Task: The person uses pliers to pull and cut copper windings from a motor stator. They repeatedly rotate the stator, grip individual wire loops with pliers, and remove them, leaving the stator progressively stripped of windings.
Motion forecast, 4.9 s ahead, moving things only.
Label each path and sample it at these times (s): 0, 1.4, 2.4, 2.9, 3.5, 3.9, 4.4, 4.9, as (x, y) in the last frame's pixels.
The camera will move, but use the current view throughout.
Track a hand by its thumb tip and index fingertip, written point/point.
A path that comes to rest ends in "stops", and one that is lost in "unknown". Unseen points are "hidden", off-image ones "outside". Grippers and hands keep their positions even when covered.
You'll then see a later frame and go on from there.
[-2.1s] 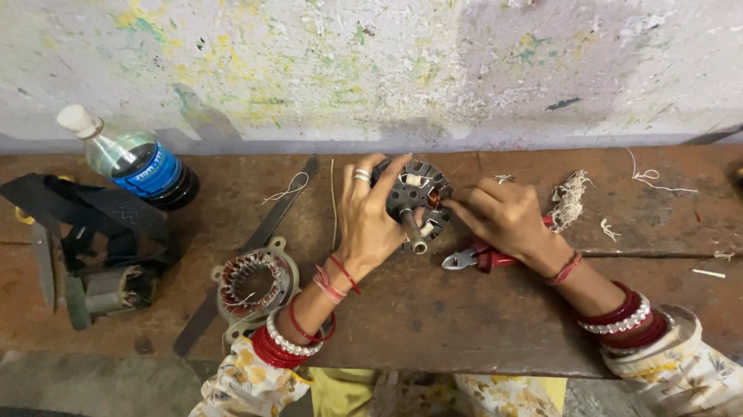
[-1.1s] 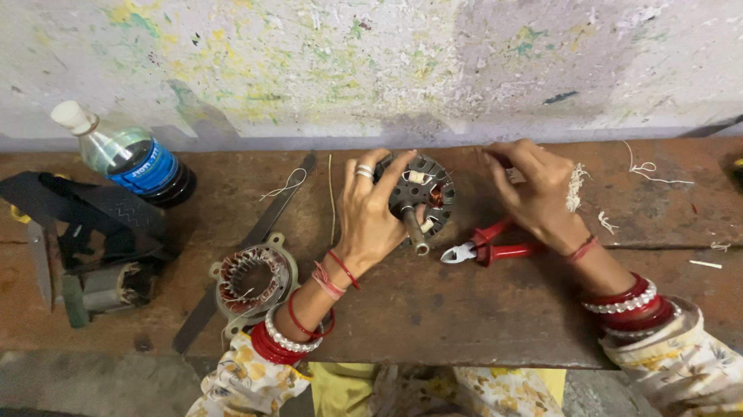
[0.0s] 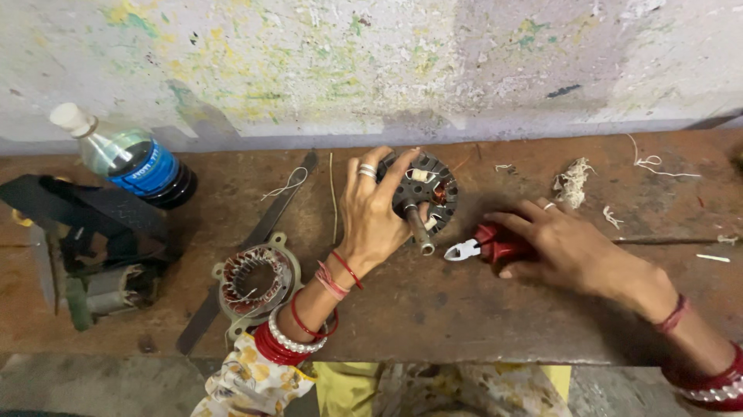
black motor stator with shaft: (417, 196) (415, 190) (421, 193) (426, 194) (427, 195) (427, 196) (429, 197) (433, 203)
red-handled cutting pliers: (492, 244) (499, 198) (501, 208) (505, 206) (509, 204) (507, 204) (511, 204) (511, 209)
left hand: (423, 204)/(414, 151) (427, 201)/(418, 149) (431, 202)/(426, 153) (428, 205)/(436, 160) (429, 207)/(433, 155) (433, 207)/(437, 158) (429, 209)/(438, 159) (433, 213)/(447, 171)
right hand: (505, 277)/(492, 216) (523, 225)/(520, 173) (525, 233)/(502, 190) (547, 224)/(508, 176) (543, 227)/(524, 177) (534, 228)/(531, 185) (531, 227)/(528, 181) (550, 221)/(509, 180)

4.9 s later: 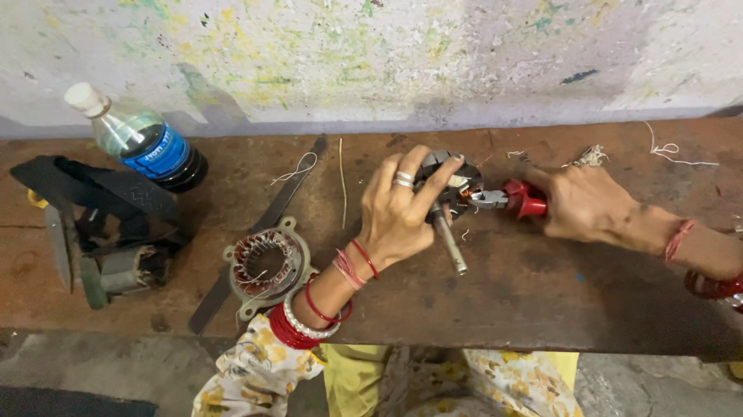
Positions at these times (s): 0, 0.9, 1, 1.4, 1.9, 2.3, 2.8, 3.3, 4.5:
black motor stator with shaft: (442, 191) (429, 178) (429, 179) (434, 183) (437, 186) (441, 188) (437, 180) (436, 183) (424, 176)
red-handled cutting pliers: (520, 199) (521, 191) (517, 191) (513, 193) (517, 193) (520, 197) (517, 186) (520, 189) (507, 209)
left hand: (441, 201)/(457, 158) (432, 188)/(430, 135) (436, 186)/(433, 136) (440, 193)/(443, 143) (441, 194)/(447, 146) (441, 202)/(453, 157) (438, 195)/(444, 142) (439, 194)/(444, 143) (424, 187)/(420, 132)
right hand: (560, 212)/(519, 170) (542, 213)/(537, 167) (545, 217)/(532, 155) (529, 218)/(533, 172) (546, 211)/(536, 161) (558, 212)/(519, 164) (535, 205)/(529, 164) (529, 205)/(552, 174) (509, 222)/(530, 193)

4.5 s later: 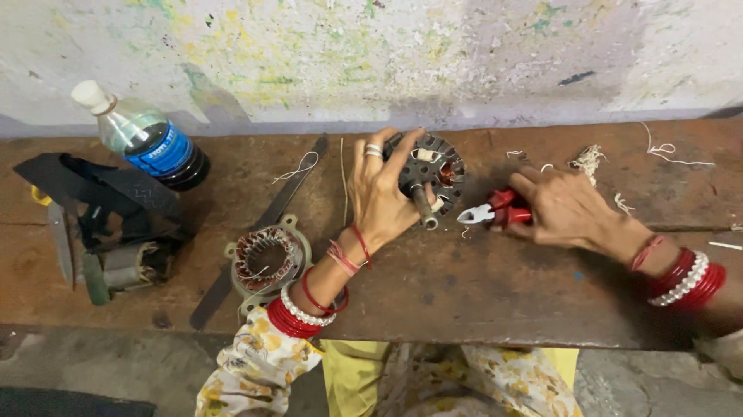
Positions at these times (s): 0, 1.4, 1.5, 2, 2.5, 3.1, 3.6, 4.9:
left hand: (424, 187)/(421, 132) (427, 190)/(430, 136) (427, 189)/(430, 135) (428, 191)/(428, 137) (432, 192)/(433, 138) (431, 190)/(427, 139) (423, 187)/(418, 133) (409, 182)/(402, 130)
right hand: (509, 222)/(529, 194) (465, 183)/(502, 174) (461, 180)/(507, 171) (463, 178)/(502, 163) (455, 192)/(471, 146) (449, 176)/(463, 153) (443, 184)/(464, 155) (444, 195)/(445, 164)

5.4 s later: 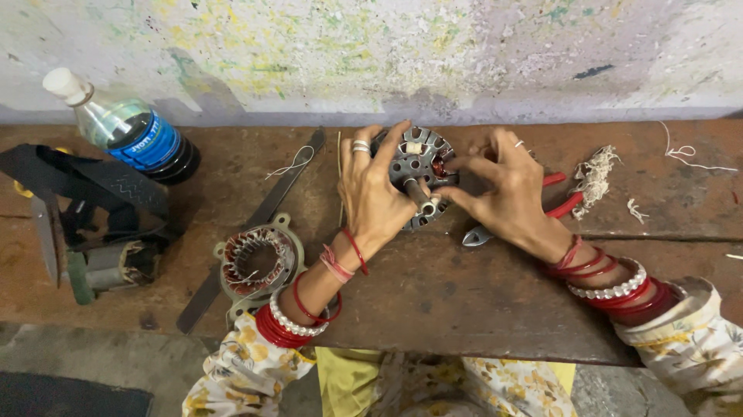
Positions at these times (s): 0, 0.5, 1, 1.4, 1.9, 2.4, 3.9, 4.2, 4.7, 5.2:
black motor stator with shaft: (416, 174) (418, 173) (422, 173) (418, 174) (427, 176) stops
red-handled cutting pliers: (510, 221) (510, 221) (510, 221) (510, 221) (510, 221) (510, 221) (530, 187) (513, 191) (502, 195) (510, 190)
left hand: (417, 182)/(407, 123) (423, 181)/(413, 123) (424, 182)/(421, 125) (422, 183)/(414, 125) (432, 188)/(425, 130) (422, 182)/(431, 132) (435, 182)/(428, 126) (439, 191)/(431, 130) (433, 209)/(434, 135) (435, 186)/(432, 132)
right hand: (440, 194)/(452, 163) (451, 184)/(458, 170) (468, 191)/(460, 183) (468, 165)/(479, 131) (451, 185)/(467, 117) (451, 181)/(476, 137) (540, 217)/(538, 152) (529, 216)/(535, 157) (506, 228)/(530, 165) (533, 221)/(523, 167)

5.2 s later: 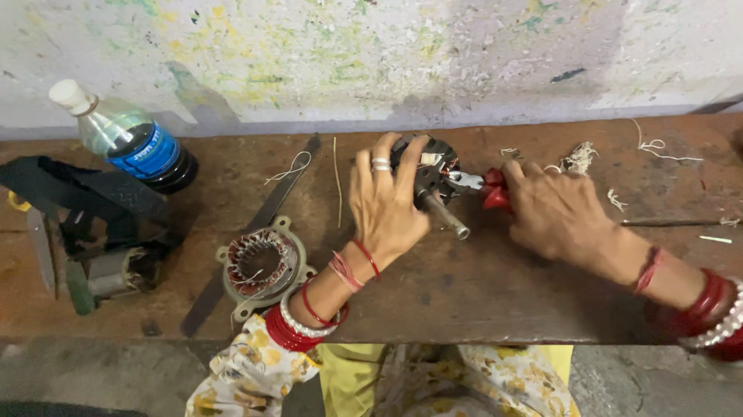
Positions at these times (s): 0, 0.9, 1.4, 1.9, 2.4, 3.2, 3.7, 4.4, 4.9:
black motor stator with shaft: (423, 178) (425, 179) (432, 184) (435, 190) (424, 180) (411, 176) (421, 175) (433, 185) (433, 185)
red-handled cutting pliers: (498, 189) (503, 178) (511, 185) (512, 192) (507, 213) (501, 216) (519, 194) (504, 189) (498, 192)
left hand: (427, 188)/(422, 136) (433, 188)/(422, 137) (436, 199)/(437, 150) (439, 201)/(440, 156) (431, 187)/(418, 137) (424, 187)/(405, 131) (424, 206)/(422, 137) (442, 218)/(453, 156) (446, 213)/(459, 159)
right hand: (522, 219)/(509, 168) (526, 182)/(505, 144) (543, 200)/(514, 154) (533, 200)/(515, 175) (517, 231)/(531, 197) (523, 253)/(516, 194) (534, 211)/(538, 190) (533, 213)/(525, 159) (522, 213)/(530, 176)

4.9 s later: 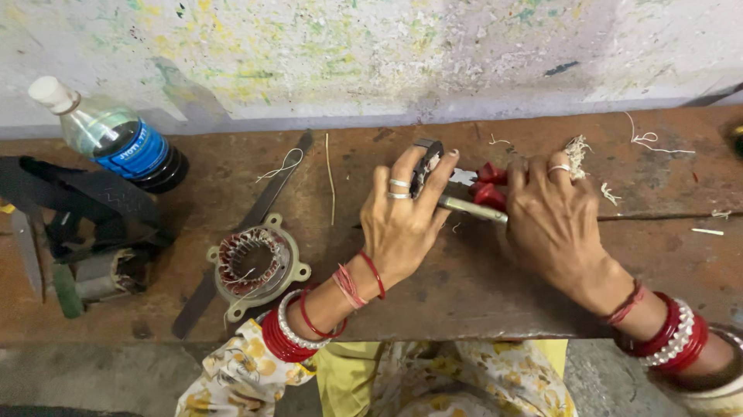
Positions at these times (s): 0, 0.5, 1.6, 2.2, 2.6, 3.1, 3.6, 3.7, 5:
black motor stator with shaft: (427, 181) (427, 178) (416, 173) (433, 182) (435, 186) (438, 189) (412, 171) (409, 169) (403, 169)
red-handled cutting pliers: (492, 188) (494, 186) (491, 176) (501, 184) (507, 186) (504, 190) (494, 206) (491, 213) (481, 209)
left hand: (440, 209)/(453, 155) (445, 210)/(455, 152) (420, 181)/(414, 129) (425, 197)/(444, 145) (429, 194)/(452, 152) (435, 192)/(454, 154) (413, 184)/(406, 130) (406, 180)/(402, 124) (402, 178)/(389, 129)
right hand: (517, 208)/(524, 171) (501, 200)/(520, 174) (515, 179)/(493, 147) (522, 207)/(517, 149) (511, 206)/(520, 155) (522, 208)/(508, 164) (501, 214)/(504, 188) (501, 223)/(497, 188) (442, 183)/(436, 168)

